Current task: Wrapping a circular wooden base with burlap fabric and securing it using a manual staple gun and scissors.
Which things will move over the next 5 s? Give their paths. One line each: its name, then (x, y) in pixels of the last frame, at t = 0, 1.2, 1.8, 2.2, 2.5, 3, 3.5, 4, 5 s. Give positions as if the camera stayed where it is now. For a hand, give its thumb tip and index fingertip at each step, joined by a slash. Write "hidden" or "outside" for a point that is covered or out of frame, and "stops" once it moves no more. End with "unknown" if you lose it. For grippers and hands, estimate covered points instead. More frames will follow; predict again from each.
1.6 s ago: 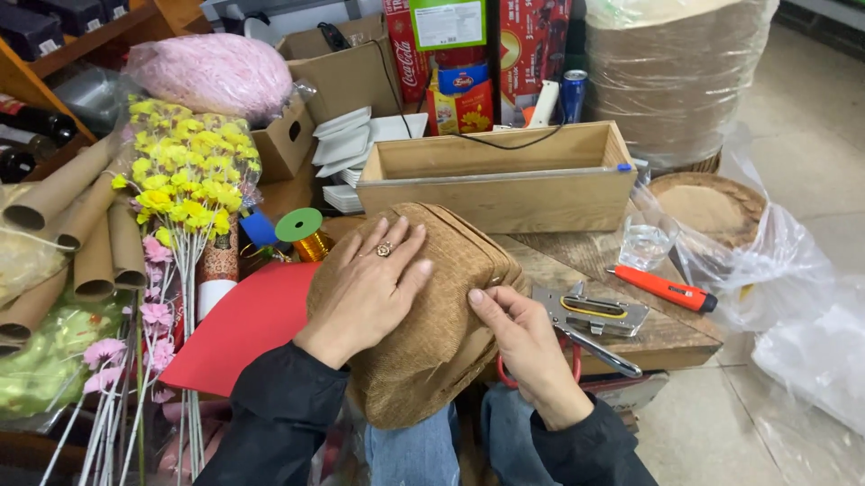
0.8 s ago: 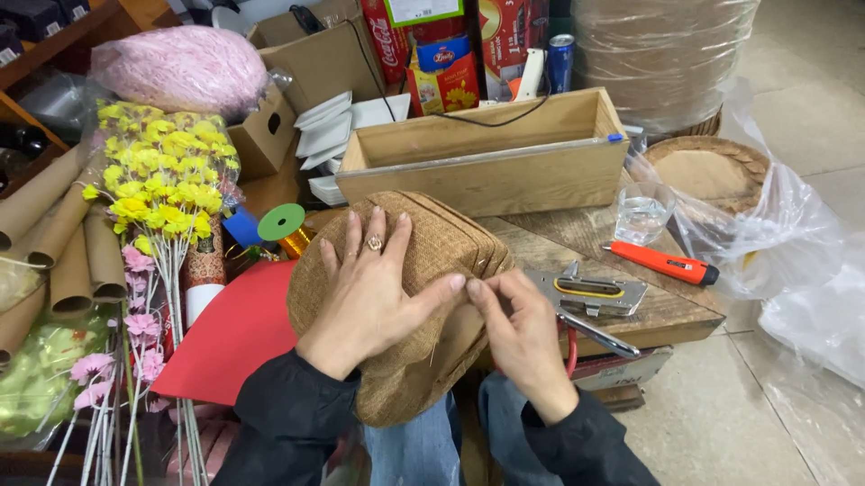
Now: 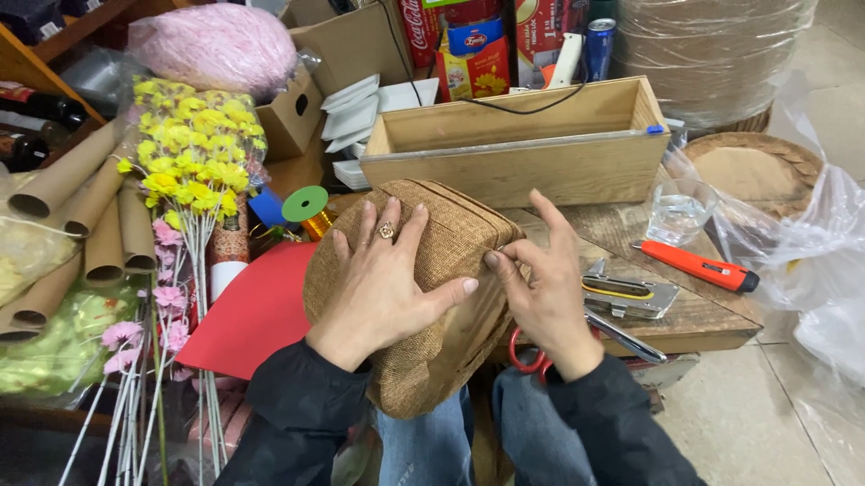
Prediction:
burlap-wrapped round wooden base: (414, 294) (411, 294) (412, 298) (406, 298) (404, 300) (399, 297) (398, 297) (374, 294) (426, 303)
metal staple gun: (622, 298) (622, 298) (622, 298) (595, 300) (603, 303) (526, 312) (506, 302) (504, 285) (616, 307)
left hand: (480, 280)/(420, 208) (476, 274)/(432, 208) (463, 275)/(402, 210) (467, 287)/(400, 211) (468, 286)/(399, 207) (460, 297)/(404, 204) (457, 299)/(398, 202) (427, 267)/(385, 201) (374, 275)/(341, 224)
right hand: (492, 247)/(501, 262) (470, 275)/(471, 293) (473, 305)/(475, 298) (587, 354)/(606, 286) (586, 310)/(612, 312) (529, 351)/(522, 310) (500, 337)/(498, 304) (502, 325)/(502, 272) (506, 283)/(493, 257)

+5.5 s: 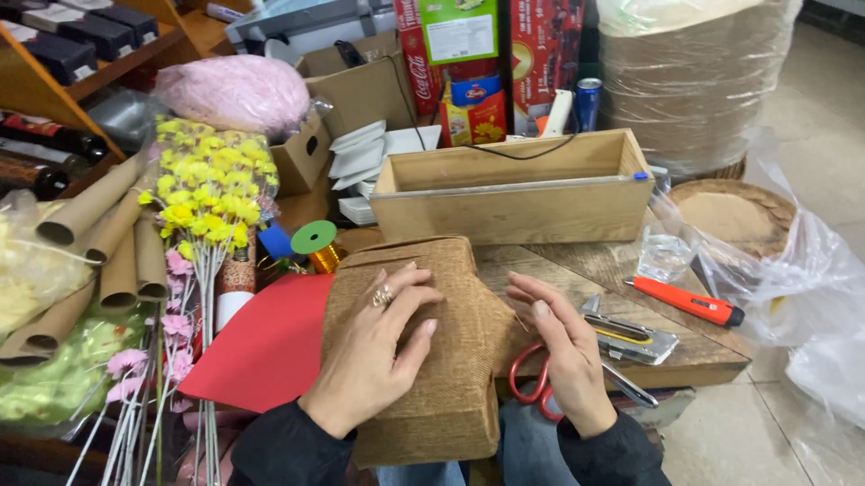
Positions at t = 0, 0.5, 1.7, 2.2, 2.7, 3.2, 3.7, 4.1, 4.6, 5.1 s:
burlap-wrapped round wooden base: (419, 348) (419, 343) (409, 347) (414, 344) (411, 344) (424, 338) (440, 327) (436, 313) (428, 306) (398, 337)
metal staple gun: (624, 340) (624, 340) (624, 340) (624, 340) (624, 340) (598, 337) (557, 352) (523, 334) (510, 327) (599, 316)
left hand: (428, 322)/(442, 302) (472, 344)/(469, 279) (471, 357)/(468, 289) (480, 345)/(467, 296) (469, 338)/(462, 308) (470, 335)/(463, 307) (472, 329)/(464, 305) (472, 326)/(463, 306) (461, 316)/(458, 301) (420, 343)/(411, 305)
right hand: (538, 305)/(514, 282) (505, 319)/(487, 278) (480, 341)/(480, 322) (480, 329)/(478, 324) (492, 325)/(491, 317) (578, 379)/(588, 324) (557, 400)/(545, 363) (525, 376)/(514, 357) (493, 371)/(503, 357) (582, 346)/(607, 311)

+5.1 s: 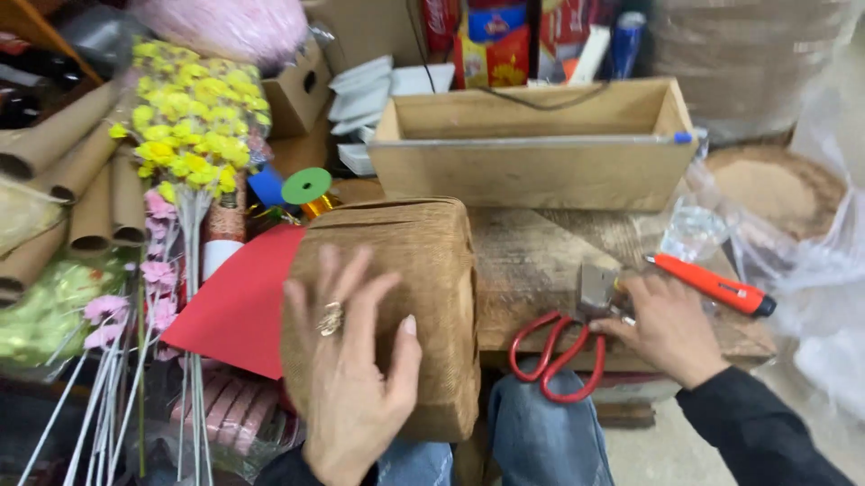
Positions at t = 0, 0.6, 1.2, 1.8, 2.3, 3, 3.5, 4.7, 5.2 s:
burlap-wrapped round wooden base: (383, 319) (386, 317) (367, 301) (390, 307) (393, 305) (393, 303) (390, 306) (393, 274) (384, 309)
metal staple gun: (615, 297) (591, 341) (601, 304) (606, 292) (498, 380) (496, 371) (490, 382) (536, 425) (536, 425)
left hand: (408, 327)/(400, 282) (320, 381)/(325, 338) (371, 373)/(322, 236) (413, 355)/(402, 231) (435, 379)/(446, 272) (438, 386)/(448, 272) (433, 379)/(440, 259) (326, 300)/(296, 290) (236, 341)/(285, 294)
right hand: (591, 327)/(623, 290) (459, 399)/(469, 324) (590, 348)/(616, 294) (634, 308)/(633, 286) (543, 387)/(523, 330) (537, 366)/(537, 351) (555, 354)/(537, 311) (473, 251)/(483, 234) (507, 292)/(519, 219)

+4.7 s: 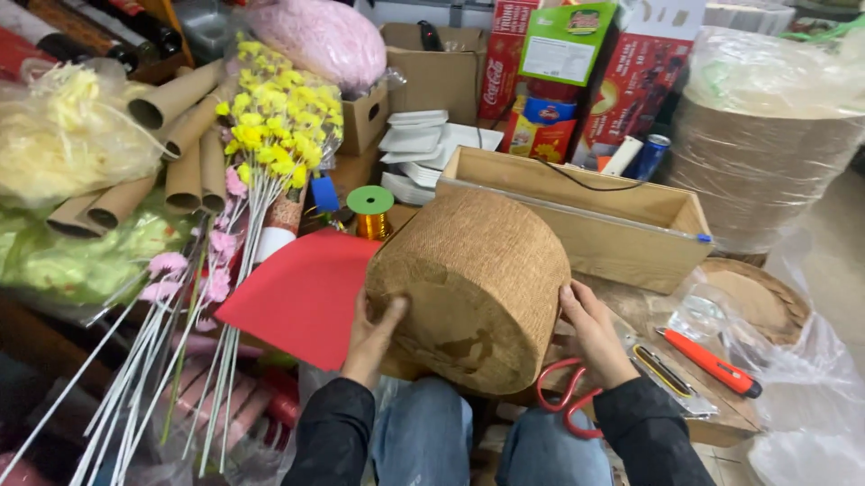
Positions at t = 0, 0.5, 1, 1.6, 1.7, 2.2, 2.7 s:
burlap-wrapped round wooden base: (468, 290) (482, 314) (510, 356) (487, 295) (490, 304) (512, 315) (530, 340)
left hand: (405, 300)/(361, 288) (341, 315)/(380, 285) (347, 326)/(419, 306) (423, 265)/(426, 270) (422, 288)/(421, 285) (451, 338)/(411, 302) (454, 400)/(418, 329)
right hand: (555, 284)/(550, 274) (607, 317)/(604, 266) (680, 340)/(642, 295) (590, 320)/(528, 359) (591, 327)/(537, 367) (601, 315)/(572, 333) (655, 332)/(615, 313)

